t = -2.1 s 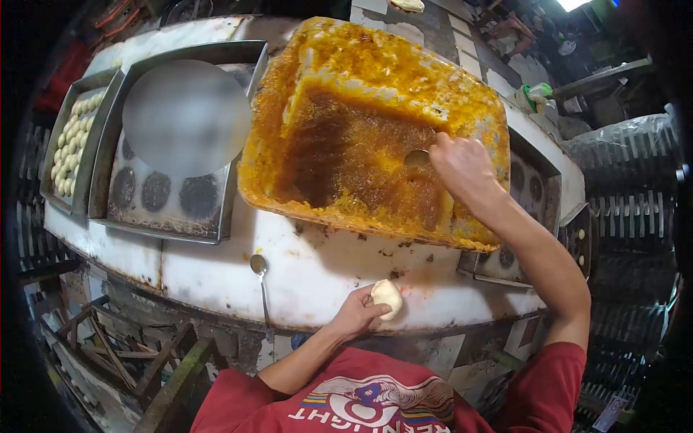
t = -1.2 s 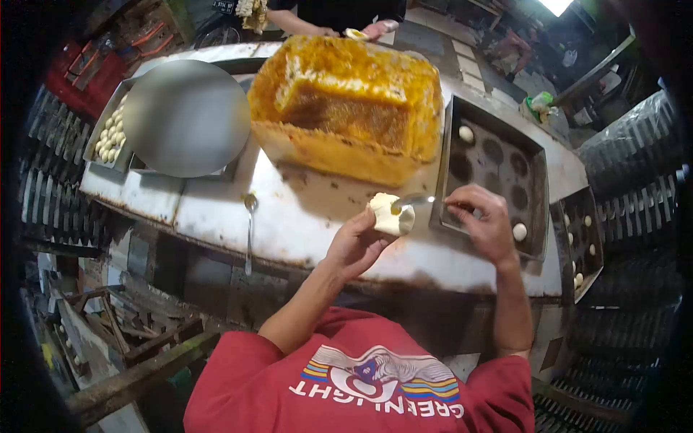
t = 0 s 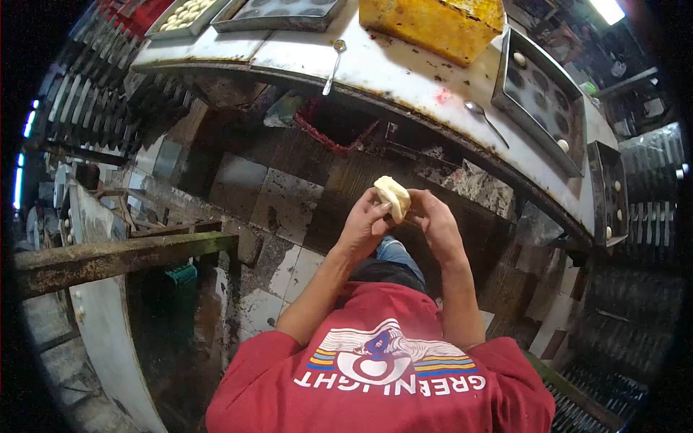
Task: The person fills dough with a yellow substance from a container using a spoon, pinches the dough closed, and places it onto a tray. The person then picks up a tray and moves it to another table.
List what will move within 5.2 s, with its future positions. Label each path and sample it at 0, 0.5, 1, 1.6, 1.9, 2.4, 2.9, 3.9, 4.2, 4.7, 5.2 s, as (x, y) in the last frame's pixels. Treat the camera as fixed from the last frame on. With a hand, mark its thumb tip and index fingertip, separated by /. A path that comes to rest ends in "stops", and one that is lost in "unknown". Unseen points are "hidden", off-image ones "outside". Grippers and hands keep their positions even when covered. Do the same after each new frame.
metal spoon: (486, 120) (486, 120) (486, 120) (486, 120) (486, 120) (486, 120) (486, 120) (486, 120) (486, 120) (486, 120) (521, 77)
pale dough ball: (392, 198) (460, 241) (546, 309) (562, 265) (577, 212) (596, 195) (584, 173) (548, 120) (541, 123) stops
pale dough ball: hidden hidden (603, 187) (603, 187) (603, 187) (603, 187) (603, 184) (556, 168) (544, 163) (525, 192) (448, 87)
left hand: (389, 202)/(393, 187) (457, 247)/(461, 230) (548, 314)/(550, 303) (560, 264)/(566, 263) (587, 227)/(585, 205) (607, 203)/(604, 192) (602, 189)/(601, 186) (558, 172)/(555, 166) (546, 164)/(542, 158) (523, 187)/(524, 191) (450, 83)/(455, 91)
right hand: (430, 190)/(406, 192) (462, 266)/(471, 256) (549, 320)/(551, 320) (569, 268)/(573, 271) (580, 218)/(578, 214) (592, 191)/(595, 187) (583, 201)/(583, 196) (552, 122)/(552, 113) (562, 125)/(563, 121) (519, 151)/(503, 149) (520, 72)/(521, 71)

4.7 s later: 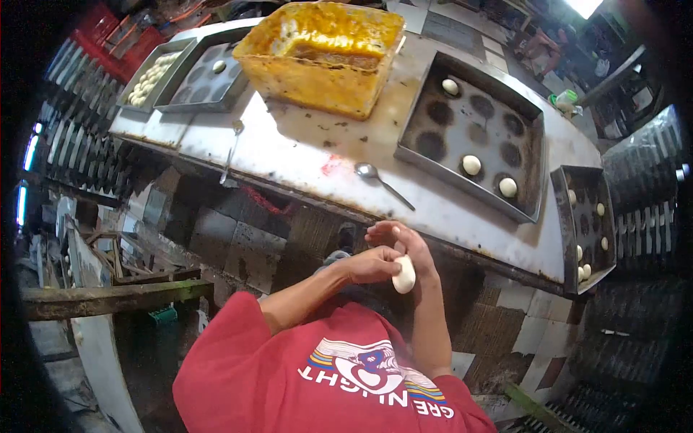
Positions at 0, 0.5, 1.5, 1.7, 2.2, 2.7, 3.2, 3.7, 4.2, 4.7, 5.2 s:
metal spoon: (383, 184) (403, 124) (350, 36) (357, 60) (374, 163) (378, 172) stops
pale dough ball: (403, 274) (315, 164) (293, 84) (308, 84) (311, 161) (272, 220) (257, 278) (343, 324) (457, 362) (496, 314) (539, 254)
left hand: (401, 268)/(408, 270) (318, 155)/(327, 162) (281, 81)/(298, 81) (289, 80)/(309, 81) (291, 157)/(310, 153) (262, 224)/(273, 205) (251, 279)/(260, 260) (340, 331)/(353, 314) (453, 368)/(466, 355) (492, 312)/(505, 309) (547, 274)/(551, 246)
right hand: (400, 223)/(381, 222) (393, 120)/(396, 117) (343, 29)/(348, 29) (348, 55)/(350, 52) (371, 165)/(372, 161) (300, 215)/(287, 217) (259, 293)/(259, 284) (346, 341)/(352, 335) (462, 368)/(463, 366) (501, 318)/(505, 318) (547, 257)/(539, 250)

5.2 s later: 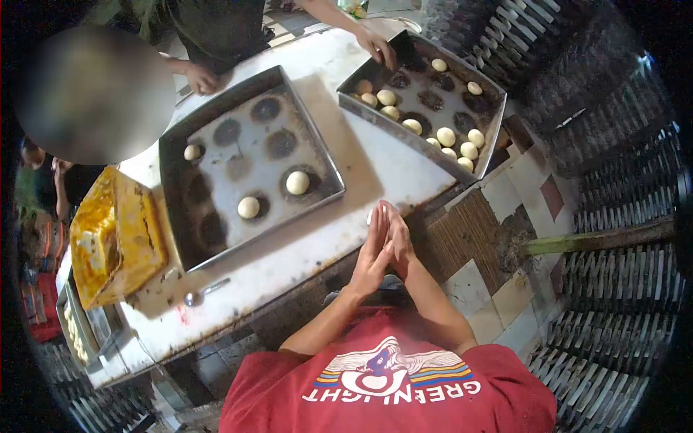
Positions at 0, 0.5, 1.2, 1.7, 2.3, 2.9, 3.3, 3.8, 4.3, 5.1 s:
metal spoon: (206, 292) (206, 292) (206, 292) (206, 292) (206, 292) (203, 290) (125, 247) (134, 232) (104, 250) (204, 294)
pale dough ball: (376, 216) hidden hidden (272, 197) (209, 227) stops
pale dough ball: (446, 136) (446, 136) (465, 120) (275, 268) (233, 307) (199, 339) (163, 322) (140, 321) (121, 303) (170, 357)
left hand: (390, 242)/(371, 207) (441, 138)/(438, 127) (460, 123)/(458, 112) (280, 277)/(280, 252) (229, 310)/(224, 297) (186, 340)/(200, 327) (153, 313)/(164, 313) (136, 325)/(142, 314) (113, 309)/(120, 295) (160, 366)/(166, 350)
right hand: (390, 206)/(382, 201) (354, 185)/(353, 170) (387, 204)/(379, 189) (272, 210)/(253, 196) (195, 285)/(191, 265) (197, 300)/(193, 292) (113, 271)/(113, 268) (118, 237)/(120, 236) (89, 268)/(90, 262) (194, 313)/(193, 307)

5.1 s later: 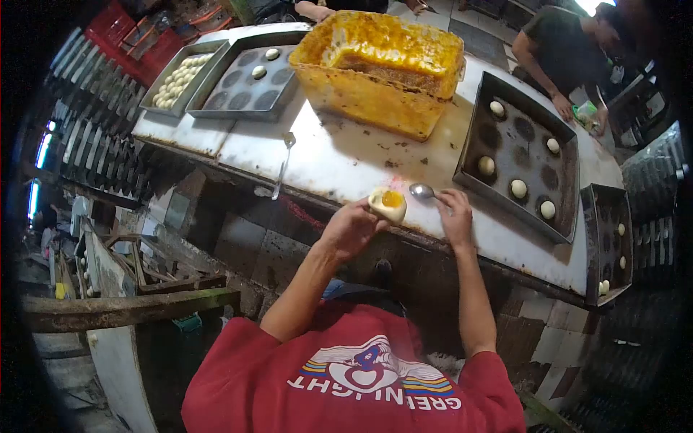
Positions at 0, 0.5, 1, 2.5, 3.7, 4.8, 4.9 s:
pale dough ball: (388, 205) (339, 257) (394, 312) (572, 252) hidden (552, 175) (552, 175)
pale dough ball: (594, 244) (594, 244) (594, 244) (594, 244) (602, 237) (513, 281) (509, 302)
left hand: (372, 200)/(389, 196) (330, 260)/(338, 242) (383, 322)/(402, 304) (592, 255)/(593, 236) (602, 233)/(603, 227) (514, 286)/(513, 281) (509, 309)/(507, 302)
right hand: (437, 202)/(438, 197) (344, 279)/(346, 263) (394, 323)/(410, 310) (579, 250)/(581, 248) (568, 277)/(570, 262) (541, 273)/(528, 259) (529, 279)/(511, 265)

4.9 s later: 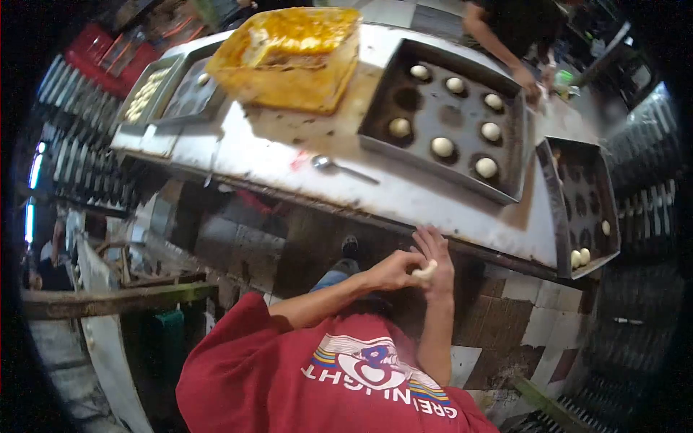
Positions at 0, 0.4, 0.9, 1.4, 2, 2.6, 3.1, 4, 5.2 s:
metal spoon: (343, 169) (342, 170) (324, 76) (300, 59) (285, 42) (313, 128) (344, 177) stops
pale dough ball: (426, 271) (333, 231) (243, 165) (230, 153) (239, 88) (265, 122) (327, 219) (458, 306) (525, 221)
left hand: (424, 278)/(424, 270) (319, 218)/(340, 220) (229, 162)/(242, 155) (218, 152)/(228, 143) (220, 82)/(236, 78) (243, 104)/(261, 111) (304, 219)/(328, 204) (462, 311)/(470, 302) (539, 234)/(529, 209)
right hand: (444, 241)/(426, 228) (347, 183)/(349, 176) (304, 79)/(307, 74) (292, 51)/(294, 53) (273, 37)/(280, 39) (305, 133)/(300, 126) (353, 231)/(336, 222) (461, 316)/(469, 317) (530, 222)/(534, 211)

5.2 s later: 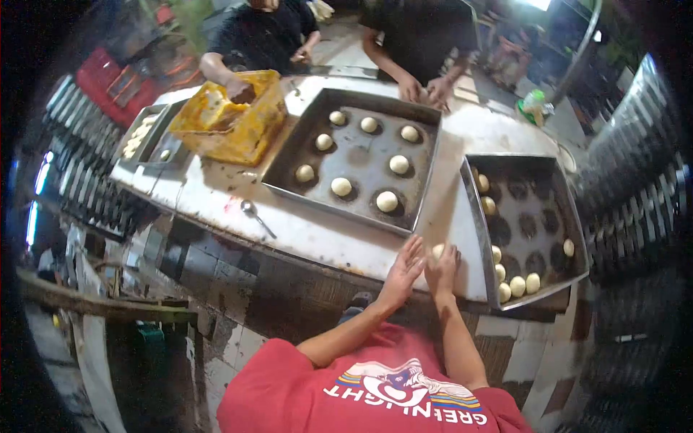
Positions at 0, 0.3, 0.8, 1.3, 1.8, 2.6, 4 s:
pale dough ball: (439, 252) (443, 248) (450, 240) (427, 269) (163, 183) (164, 154) hidden
left hand: (423, 263)/(416, 238) (398, 275)/(389, 259) (396, 270)/(397, 254) (257, 256)/(265, 243) (162, 243)/(167, 234) (134, 320)/(136, 318) (301, 351)/(306, 337)
right hand: (436, 252)/(445, 240) (431, 233)/(437, 229) (445, 238)/(447, 232) (411, 274)/(413, 263) (151, 186)/(159, 179) (158, 146)/(162, 133) (528, 282)/(534, 278)

